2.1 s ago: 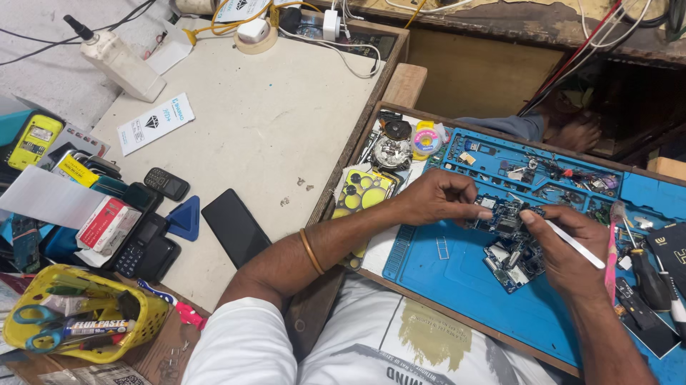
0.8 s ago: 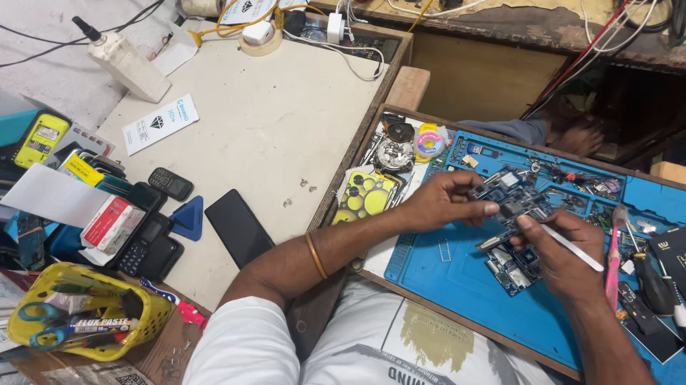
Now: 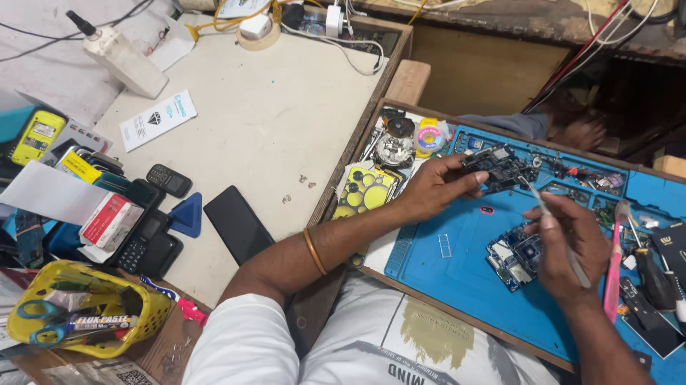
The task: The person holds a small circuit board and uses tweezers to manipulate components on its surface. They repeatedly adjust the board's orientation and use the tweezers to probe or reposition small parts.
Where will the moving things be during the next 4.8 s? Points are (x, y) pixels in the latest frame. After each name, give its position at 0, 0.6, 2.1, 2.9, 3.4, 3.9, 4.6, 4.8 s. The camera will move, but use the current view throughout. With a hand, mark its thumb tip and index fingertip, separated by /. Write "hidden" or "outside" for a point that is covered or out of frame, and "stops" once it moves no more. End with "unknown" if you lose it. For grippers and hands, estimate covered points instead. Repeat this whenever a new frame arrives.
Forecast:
blue phone circuit board: (497, 169) (503, 183) (509, 181) (507, 179) (512, 186) (505, 182) (513, 185) (515, 186)
silver metal tweezers: (558, 233) (550, 232) (545, 239) (548, 237) (527, 239) (514, 240) (555, 241) (549, 234)
left hand: (480, 180)/(484, 176) (487, 191)/(477, 202) (487, 203)/(499, 182) (489, 207)/(499, 183) (491, 214)/(496, 182) (487, 209)/(494, 180) stops
right hand: (547, 218)/(544, 200) (528, 215)/(530, 208) (515, 220)/(522, 213) (520, 216)/(528, 211) (507, 221)/(513, 213) (498, 226)/(503, 218) (523, 219)/(526, 210) (520, 222)/(519, 212)

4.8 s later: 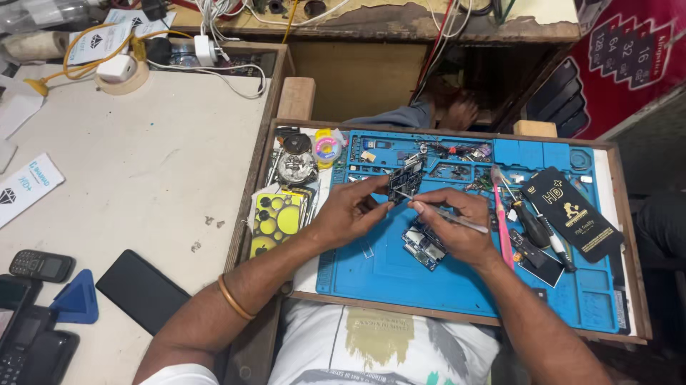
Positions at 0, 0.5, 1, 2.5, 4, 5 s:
silver metal tweezers: (444, 213) (446, 203) (450, 203) (438, 215) (449, 209) (424, 226)
left hand: (388, 207)/(389, 177) (385, 208)/(392, 177) (385, 202)/(382, 162) (383, 196)/(378, 165) (391, 208)/(388, 172) (390, 207)/(388, 175)
right hand: (418, 209)/(416, 200) (423, 203)/(422, 195) (427, 201)/(427, 189) (417, 206)/(418, 198) (427, 197)/(429, 192) (408, 215)/(407, 206)

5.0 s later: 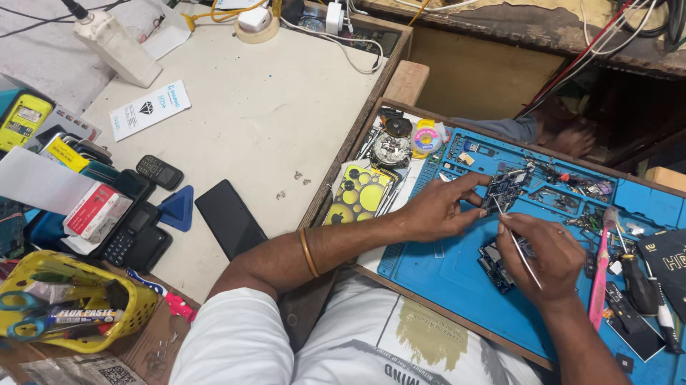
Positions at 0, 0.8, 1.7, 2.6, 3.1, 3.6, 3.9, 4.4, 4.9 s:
blue phone circuit board: (506, 189) (501, 181) (499, 178) (495, 178) (502, 187) (499, 180) (500, 181) (505, 191) (505, 195)
silver metal tweezers: (518, 245) (528, 243) (536, 239) (537, 238) (539, 237) (541, 236) (544, 235) (530, 241) (544, 235)
left hand: (482, 214)/(490, 182) (482, 203)/(482, 169) (481, 205)/(483, 189) (481, 189)/(479, 184) (485, 200)/(490, 190) (483, 194)/(482, 184) (483, 195)/(481, 184) (481, 208)/(486, 185) (482, 207)/(489, 186)
right hand: (502, 228)/(506, 219) (508, 226)/(513, 219) (517, 222)/(521, 216) (519, 221)/(520, 209) (520, 219)/(524, 210) (522, 219)/(523, 210) (524, 218)/(526, 211) (509, 225)/(511, 215) (521, 223)/(522, 211)

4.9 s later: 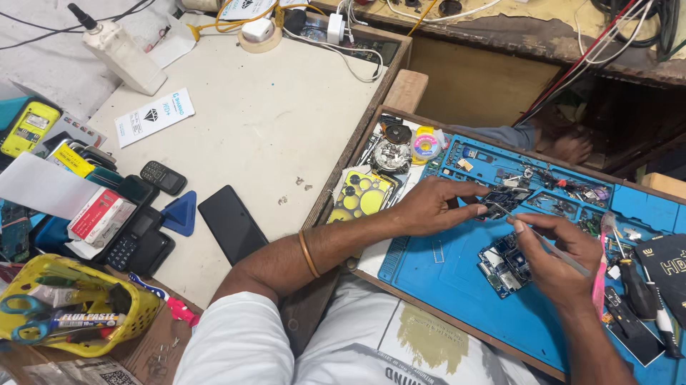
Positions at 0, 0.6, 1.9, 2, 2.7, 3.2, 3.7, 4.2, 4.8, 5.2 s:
blue phone circuit board: (504, 200) (503, 197) (498, 192) (497, 192) (501, 190) (495, 183) (498, 187) (491, 191) (497, 192) (496, 194)
silver metal tweezers: (542, 240) (550, 237) (521, 248) (522, 247) (522, 246) (516, 250) (544, 245) (551, 242) (541, 248) (535, 252)
left hand: (481, 212)/(488, 191) (479, 209)/(488, 189) (480, 200)/(486, 191) (478, 199)/(480, 193) (482, 220)/(486, 177) (478, 214)/(475, 164) (473, 217)/(483, 175) (482, 208)/(491, 187) (485, 207)/(483, 189) (484, 214)/(485, 181)
right hand: (519, 228)/(521, 216) (529, 223)/(530, 213) (499, 234)/(502, 223) (500, 232)/(504, 221) (503, 231)/(508, 222) (499, 232)/(503, 223) (520, 224)/(524, 215) (531, 221)/(526, 211) (508, 225)/(504, 221) (499, 234)/(501, 229)

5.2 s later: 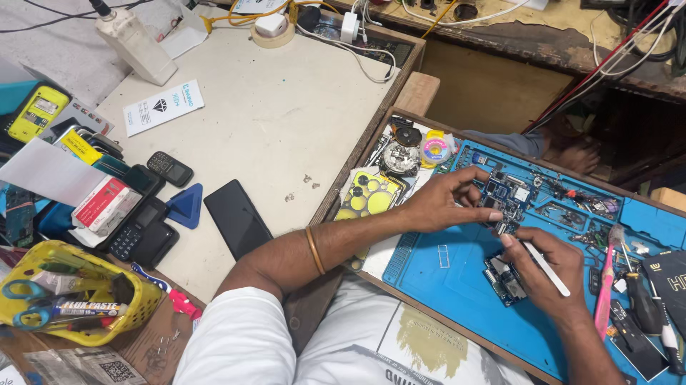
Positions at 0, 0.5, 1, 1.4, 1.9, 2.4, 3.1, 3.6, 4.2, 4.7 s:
blue phone circuit board: (506, 201) (516, 218) (492, 170) (476, 153) (469, 158) (474, 168) (483, 182) (493, 206) (495, 229) (503, 226)
silver metal tweezers: (542, 261) (551, 272) (571, 253) (575, 295) (584, 376) (544, 246) (527, 240) (549, 226) (539, 239) (554, 232)
left hand: (493, 220)/(495, 188) (498, 233)/(509, 199) (484, 183)/(484, 162) (478, 175)/(469, 151) (477, 182)/(474, 156) (485, 195)/(483, 155) (493, 222)/(477, 156) (497, 255)/(513, 177) (492, 274)/(517, 173) (495, 262)/(516, 170)
right hand: (507, 241)/(508, 236) (506, 254)/(506, 260) (545, 232)/(533, 237) (601, 368)/(587, 350) outside (502, 229)/(511, 234) (497, 223)/(502, 217) (524, 225)/(527, 199) (511, 248)/(504, 204) (539, 239)/(524, 196)

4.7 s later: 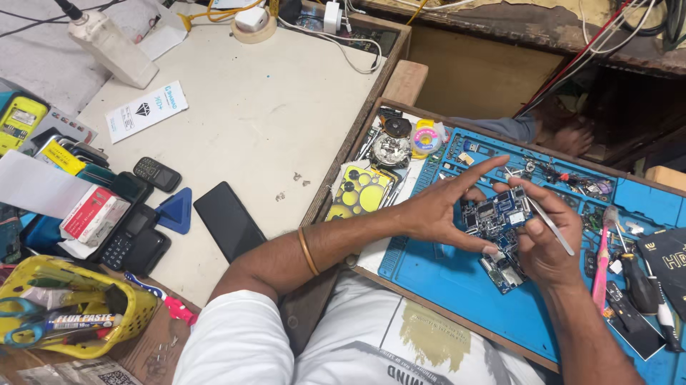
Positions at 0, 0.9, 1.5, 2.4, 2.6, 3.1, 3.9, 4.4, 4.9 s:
left hand: (487, 252)/(506, 157) (487, 258)/(510, 166) (486, 258)/(510, 169) (485, 251)/(511, 174) (484, 245)/(505, 176) (483, 242)/(501, 190) stops
right hand: (531, 226)/(515, 183) (507, 232)/(513, 185) (505, 231)/(512, 184) (519, 224)/(520, 182) (524, 224)/(527, 179) (519, 223)/(531, 181) (504, 225)/(524, 177) (513, 224)/(525, 178) (507, 226)/(523, 178)

